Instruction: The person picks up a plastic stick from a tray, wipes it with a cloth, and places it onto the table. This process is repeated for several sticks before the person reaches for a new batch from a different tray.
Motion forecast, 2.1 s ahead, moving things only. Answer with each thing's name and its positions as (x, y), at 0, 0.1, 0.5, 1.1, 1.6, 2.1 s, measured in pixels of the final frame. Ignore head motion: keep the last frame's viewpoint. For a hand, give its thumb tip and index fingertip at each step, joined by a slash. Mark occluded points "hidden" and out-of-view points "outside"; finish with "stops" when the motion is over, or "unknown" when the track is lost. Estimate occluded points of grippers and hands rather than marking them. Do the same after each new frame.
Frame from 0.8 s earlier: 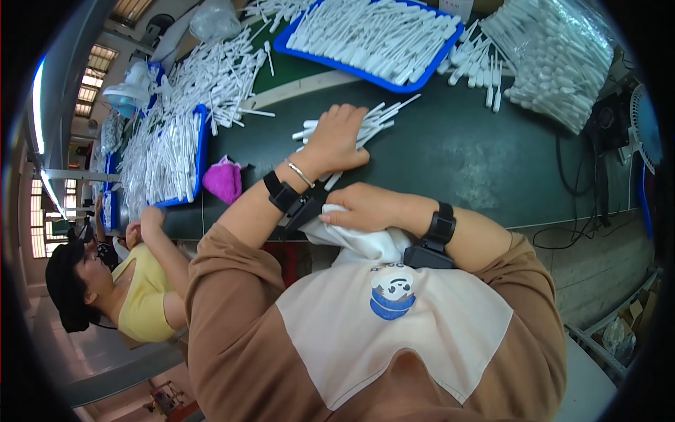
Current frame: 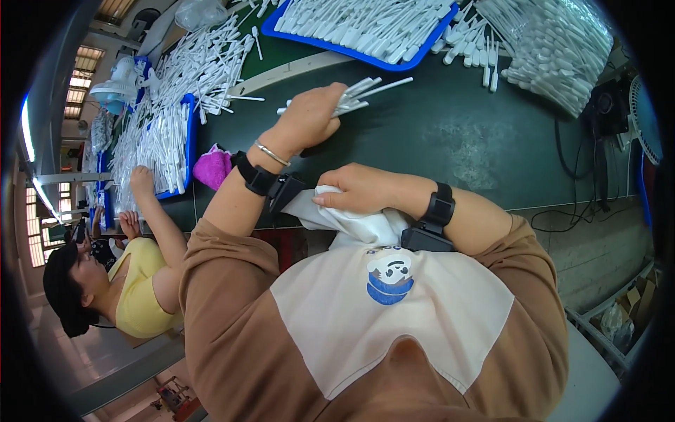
bunch of white plastic sticks: (340, 99) (330, 91) (331, 3) (357, 3) hidden hidden
white cloth: (348, 222) (346, 222) (348, 222) (352, 221) (354, 219) (359, 210)
left hand: (330, 114)/(339, 94) (320, 109)/(329, 87) outside (374, 2)/outside outside outside

